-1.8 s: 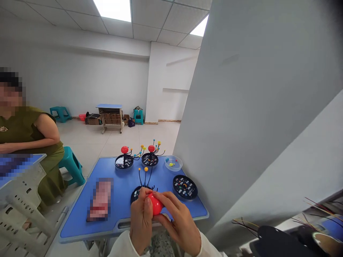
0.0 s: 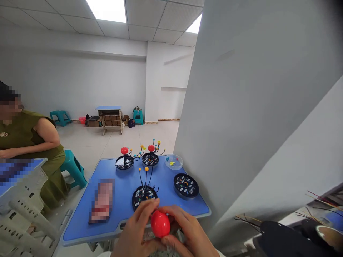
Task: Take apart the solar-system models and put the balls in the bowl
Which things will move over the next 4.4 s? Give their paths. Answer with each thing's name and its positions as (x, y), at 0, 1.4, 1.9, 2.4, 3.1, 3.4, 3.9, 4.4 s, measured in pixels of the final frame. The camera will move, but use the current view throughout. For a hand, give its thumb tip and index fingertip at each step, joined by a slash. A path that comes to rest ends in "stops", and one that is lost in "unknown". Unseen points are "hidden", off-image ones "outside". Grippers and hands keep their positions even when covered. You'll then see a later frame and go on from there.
red two-part sun ball: (160, 223) (148, 231) (149, 217) (147, 207) (153, 183) (152, 179) stops
right hand: (231, 235)/(227, 211) (209, 253)/(206, 215) (205, 245)/(201, 211) (220, 236)/(218, 199) (219, 183)/(216, 200) (216, 185)/(214, 198) (214, 188)/(211, 190) (219, 186)/(214, 189)

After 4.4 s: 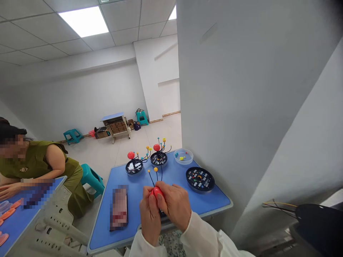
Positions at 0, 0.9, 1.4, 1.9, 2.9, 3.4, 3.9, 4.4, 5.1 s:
red two-part sun ball: (157, 194) (170, 198) (188, 172) (189, 177) (174, 193) stops
larger orange planet ball: (156, 169) (156, 169) (156, 169) (156, 169) (128, 210) (116, 199) (167, 204) hidden hidden
small orange planet ball: (149, 171) (149, 171) (149, 171) (149, 171) (149, 171) (149, 171) (149, 171) (109, 223) (101, 217)
left hand: (217, 192)/(223, 197) (223, 184)/(231, 180) (217, 206)/(225, 199) unknown
right hand: (225, 188)/(223, 191) (248, 179)/(235, 187) (248, 144)/(249, 152) (250, 154)/(254, 156) (226, 170)/(222, 170) (224, 153)/(221, 152) (252, 154)/(249, 156) (221, 171)/(219, 170) (218, 164)/(217, 168)

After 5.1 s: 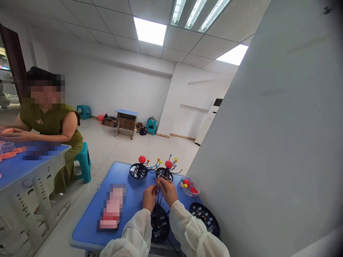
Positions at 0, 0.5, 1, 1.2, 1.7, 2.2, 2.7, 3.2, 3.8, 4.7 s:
small orange planet ball: (156, 183) (187, 187) hidden hidden hidden hidden hidden hidden hidden hidden
short black center post: hidden hidden hidden (148, 208) (152, 199) (167, 182) (188, 187) (189, 185) hidden hidden
short curved black arm: hidden hidden hidden hidden hidden (176, 206) (176, 206) (176, 206) (166, 201) (192, 184)
left hand: (222, 186)/(227, 191) (223, 187)/(225, 180) (215, 214)/(219, 203) (223, 217)/(224, 208) (225, 209)/(225, 208) (226, 210)/(226, 209) (227, 212)/(227, 210) stops
right hand: (227, 176)/(223, 178) (257, 182)/(253, 181) (242, 189)/(238, 189) (227, 209)/(224, 207) (226, 207)/(224, 208) (234, 192)/(231, 191) (253, 192)/(250, 189) (255, 183)/(252, 182) (227, 210)/(224, 209) (257, 181)/(254, 181)

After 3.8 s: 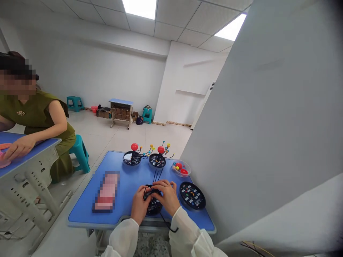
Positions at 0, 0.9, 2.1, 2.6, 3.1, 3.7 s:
short curved black arm: (152, 188) (182, 171) hidden hidden hidden hidden
curved black arm: hidden (165, 196) (156, 175) (156, 177) (164, 168) (185, 165)
right hand: (219, 191)/(217, 190) (248, 163)/(246, 164) (220, 185)/(220, 187) (219, 188)/(219, 187) (225, 179)/(224, 178) (249, 167)/(246, 168)

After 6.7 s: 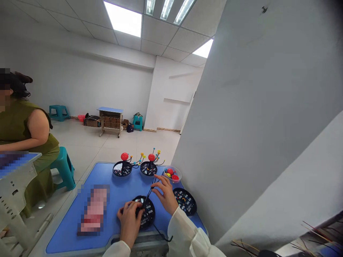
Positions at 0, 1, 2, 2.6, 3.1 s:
clear plastic bowl: (172, 175) (172, 175) (172, 175) (165, 184) (157, 190)
curved black arm: (156, 180) hidden (174, 182) (177, 183) hidden
left hand: (206, 208)/(209, 206) (207, 210)/(211, 206) (205, 210)/(210, 206) (201, 208)/(205, 203) (191, 200)/(192, 191)

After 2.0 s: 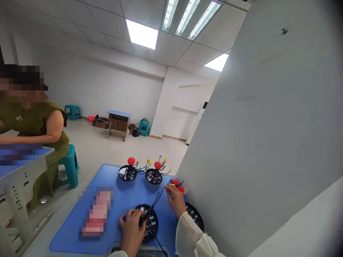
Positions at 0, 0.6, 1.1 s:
clear plastic bowl: (178, 186) (176, 186) (168, 191)
left hand: (207, 220)/(212, 216) (203, 217)/(207, 211) (194, 206)/(196, 197)
right hand: (236, 188)/(231, 186) (241, 193)/(237, 193) (230, 199)/(226, 198)

